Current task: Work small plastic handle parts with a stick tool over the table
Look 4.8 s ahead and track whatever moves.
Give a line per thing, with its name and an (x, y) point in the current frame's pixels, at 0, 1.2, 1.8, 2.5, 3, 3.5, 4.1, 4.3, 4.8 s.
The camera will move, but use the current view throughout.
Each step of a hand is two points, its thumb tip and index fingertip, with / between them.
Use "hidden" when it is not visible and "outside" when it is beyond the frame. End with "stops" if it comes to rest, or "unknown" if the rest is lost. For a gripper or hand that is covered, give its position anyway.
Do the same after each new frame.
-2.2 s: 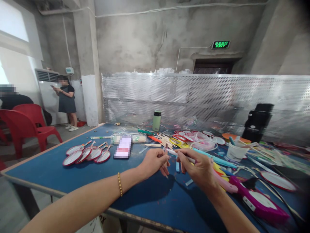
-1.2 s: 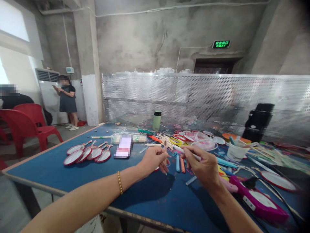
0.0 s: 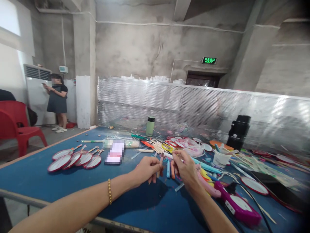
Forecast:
small flat reddish-brown stick: (161, 163) (156, 161) stops
white marker with magenta end: (174, 159) (174, 159) (171, 162) stops
left hand: (164, 166)/(162, 173) (162, 162)/(159, 166) stops
right hand: (172, 152)/(172, 154) (171, 155)/(168, 154) (169, 158)/(166, 160) stops

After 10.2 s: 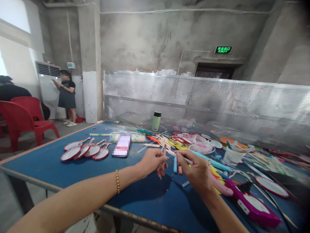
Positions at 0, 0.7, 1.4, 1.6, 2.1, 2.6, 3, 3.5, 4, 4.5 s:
white marker with magenta end: (180, 157) (181, 157) (181, 157) (181, 156) (184, 151) (182, 152) (189, 147) (185, 153) (183, 155) (187, 154)
right hand: (177, 154)/(174, 155) (179, 153)/(176, 155) (178, 154)/(175, 156) (179, 153)/(176, 156) (184, 152)/(182, 147) (181, 151)/(179, 149) (186, 147)/(182, 143) (183, 151)/(179, 150) (180, 151)/(177, 152) (184, 150)/(181, 151)

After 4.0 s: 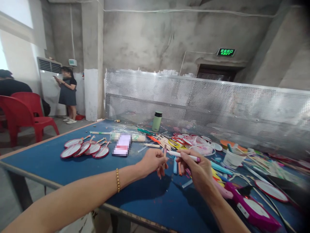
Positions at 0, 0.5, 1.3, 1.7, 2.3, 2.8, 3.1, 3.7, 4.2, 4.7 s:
small flat reddish-brown stick: (165, 157) (167, 157) (162, 180) (165, 180) stops
white marker with magenta end: (184, 156) (188, 155) (194, 190) (193, 192) (186, 191) stops
left hand: (168, 161)/(166, 164) (172, 160)/(170, 165) (166, 180)/(169, 182) (167, 183)/(170, 186) (167, 184)/(169, 191) stops
right hand: (181, 152)/(178, 154) (185, 151)/(182, 152) (191, 182)/(186, 177) (187, 182)/(182, 178) (181, 185)/(176, 180) (183, 186)/(177, 181) (181, 185)/(176, 181) (184, 185)/(179, 181) (182, 186)/(178, 182) (182, 186)/(177, 182)

